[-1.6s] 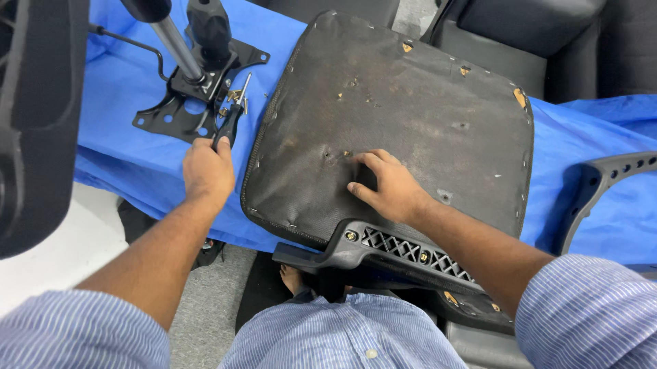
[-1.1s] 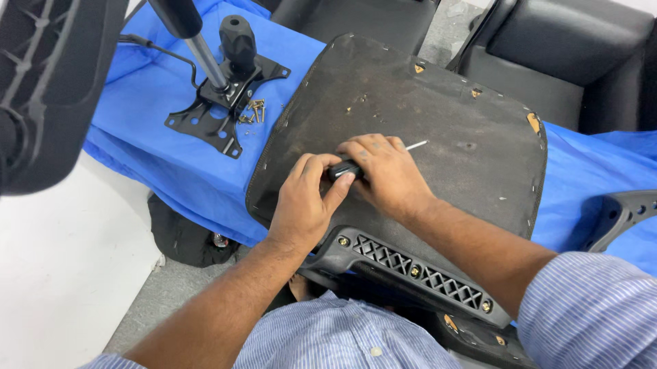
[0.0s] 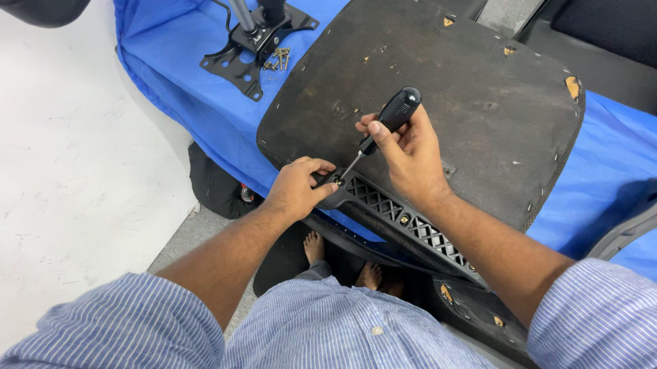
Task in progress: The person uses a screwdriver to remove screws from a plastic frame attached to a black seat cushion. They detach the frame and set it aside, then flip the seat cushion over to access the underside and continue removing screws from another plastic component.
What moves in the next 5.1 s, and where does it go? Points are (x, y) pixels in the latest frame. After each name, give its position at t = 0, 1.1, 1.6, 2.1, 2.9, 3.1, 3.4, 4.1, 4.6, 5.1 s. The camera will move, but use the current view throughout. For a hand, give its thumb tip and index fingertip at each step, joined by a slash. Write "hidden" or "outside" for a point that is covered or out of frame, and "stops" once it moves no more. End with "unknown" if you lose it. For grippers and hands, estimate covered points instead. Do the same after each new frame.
black-handled screwdriver: (382, 128) (347, 165) (346, 160) (352, 170) (348, 169) (348, 174) (343, 165) (336, 174) (336, 178) (347, 172)
brass screw: (339, 182) (311, 210) (296, 210) (291, 209) (302, 216) (304, 215) (307, 219) (314, 218) (323, 214) (336, 202)
left hand: (334, 189)/(332, 169) (337, 207)/(342, 186) (343, 220)/(351, 184) (340, 223)/(352, 189) (338, 220)/(346, 187) (336, 220)/(344, 189) (335, 221)/(343, 189) (335, 226)/(339, 200) (335, 227)/(340, 203) (336, 219)/(339, 197)
right hand: (375, 126)/(383, 114) (350, 127)/(340, 151) (353, 121)/(352, 136) (364, 128)/(347, 146) (358, 133)/(346, 147) (360, 143)/(340, 155) (345, 119)/(327, 157) (335, 134)/(321, 163) (330, 149)/(326, 157) (347, 136)/(341, 146)

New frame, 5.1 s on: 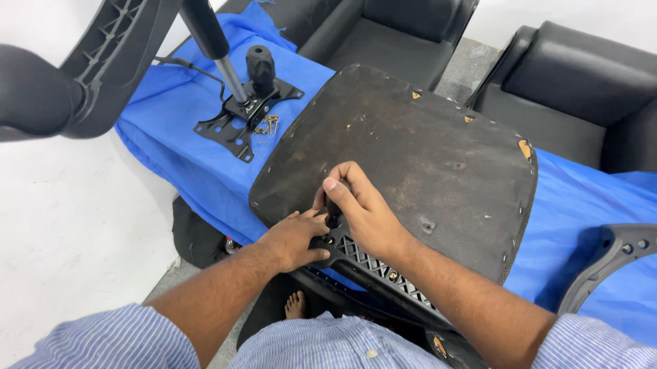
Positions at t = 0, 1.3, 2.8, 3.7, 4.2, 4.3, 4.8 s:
black-handled screwdriver: (334, 213) (347, 208) (336, 222) (341, 206) (399, 157) (392, 192) (260, 159)
black five-star wheeled chair base: (90, 59) (90, 59) (90, 59) (90, 59) (90, 59) (90, 59) (108, 75)
brass screw: (327, 239) (331, 236) (330, 248) (328, 253) (320, 247) stops
left hand: (325, 258)/(327, 236) (339, 266)/(344, 237) (337, 270)/(342, 243) (337, 270)/(339, 241) (331, 267)/(345, 231) (330, 268)/(344, 230) (333, 263)/(342, 227)
right hand: (332, 182)/(327, 191) (349, 181)/(338, 194) (330, 201)/(320, 216) (329, 219)/(337, 213) (429, 176)/(415, 167) (395, 215)/(392, 217) (282, 193)/(275, 155)

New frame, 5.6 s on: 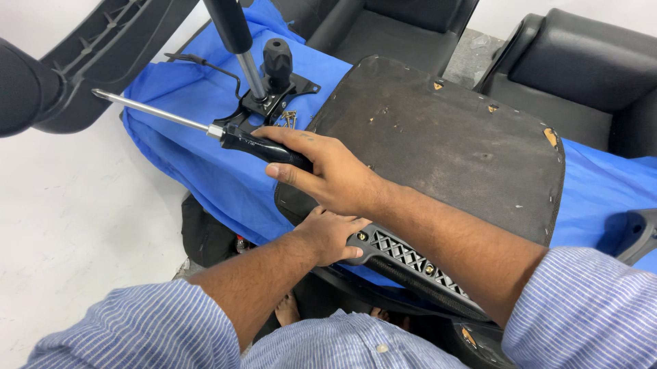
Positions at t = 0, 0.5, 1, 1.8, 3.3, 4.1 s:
black-handled screwdriver: (234, 137) (228, 139) (415, 160) (468, 181) (492, 198) (450, 165)
black seat cushion with attached plastic armrest: (426, 167) (426, 167) (426, 167) (426, 167) (427, 136) (416, 138)
black five-star wheeled chair base: (97, 43) (78, 52) hidden hidden hidden hidden
left hand: (361, 255)/(368, 218) (361, 256)/(369, 219) (349, 252)/(357, 213) (331, 202)/(319, 174) (318, 145)/(291, 150) (348, 233)/(348, 201)
right hand: (269, 172)/(257, 132) (265, 175)/(253, 137) (431, 156)/(434, 138) (493, 165)/(495, 171) (526, 198)/(531, 209) (479, 145)/(489, 135)

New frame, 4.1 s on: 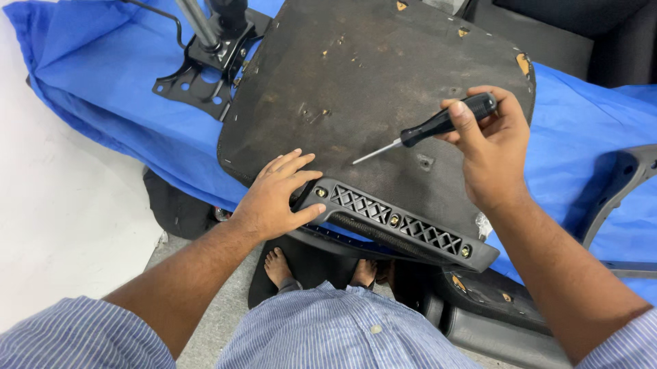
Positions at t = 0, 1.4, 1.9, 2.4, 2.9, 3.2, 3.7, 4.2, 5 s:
black-handled screwdriver: (426, 129) (315, 162) (310, 176) (314, 177) (323, 177) (322, 179) (342, 175) (354, 178) (343, 174)
black seat cushion with attached plastic armrest: (380, 108) (391, 121) stops
brass screw: (320, 192) (315, 200) (315, 204) (314, 206) (316, 208) (323, 210) (334, 210) (342, 209) (340, 203)
left hand: (319, 208)/(318, 173) (318, 208)/(312, 185) (322, 218)/(318, 186) (320, 218)/(316, 188) (321, 220)/(320, 186) (327, 223)/(329, 187) (337, 225)/(337, 187) (342, 225)/(337, 190) (336, 220)/(333, 188)
right hand: (457, 106)/(468, 93) (321, 121)/(304, 149) (303, 141)/(298, 165) (312, 143)/(304, 160) (321, 145)/(317, 156) (314, 159)/(306, 158) (345, 149)/(325, 154) (338, 149)/(339, 173) (324, 147)/(327, 162)

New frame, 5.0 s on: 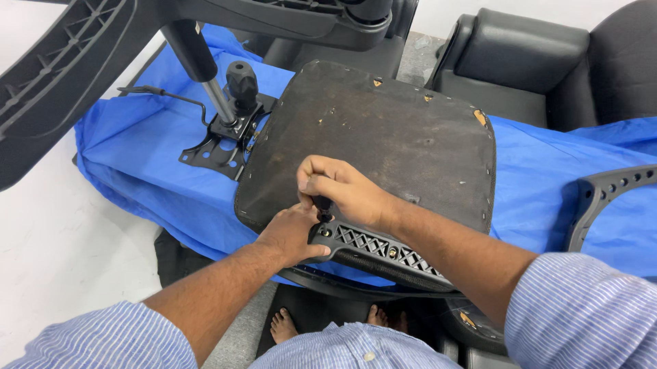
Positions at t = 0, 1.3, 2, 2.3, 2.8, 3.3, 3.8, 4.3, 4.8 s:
black-handled screwdriver: (322, 204) (340, 209) (332, 213) (330, 205) (344, 214) (338, 209) (338, 208) (322, 209) (320, 202)
brass screw: (325, 233) (332, 239) (326, 233) (327, 235) (339, 236) (339, 233) (336, 237) (322, 235) (323, 236)
left hand: (326, 252)/(322, 224) (335, 261)/(331, 231) (327, 256)/(324, 226) (329, 257)/(322, 231) (339, 259)/(335, 221) (341, 257)/(336, 227) (339, 258)/(334, 224) (326, 260)/(327, 226) (326, 259)/(329, 226)
right hand: (304, 182)/(308, 195) (333, 192)/(330, 211) (323, 191)/(320, 212) (321, 183)/(320, 196) (341, 195)/(332, 210) (330, 182)/(322, 194) (329, 186)/(325, 210) (316, 187)/(305, 198) (314, 171)/(302, 202)

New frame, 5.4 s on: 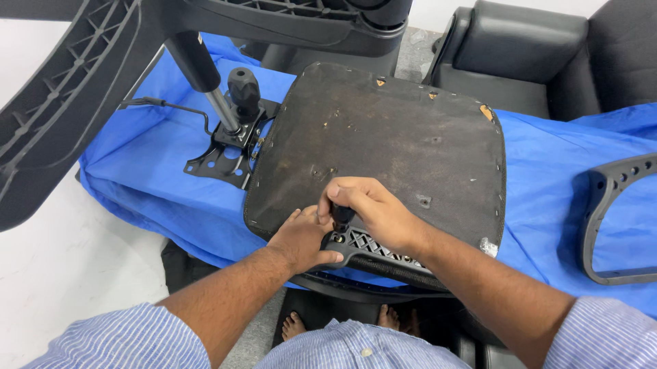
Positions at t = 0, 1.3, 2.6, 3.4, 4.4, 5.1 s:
black-handled screwdriver: (342, 216) (324, 215) (326, 214) (327, 216) (329, 218) (336, 213)
right hand: (336, 189)/(325, 214) (313, 191)/(299, 197) (320, 189)/(306, 199) (320, 194)/(308, 206) (317, 198)/(307, 206) (334, 197)/(316, 212)

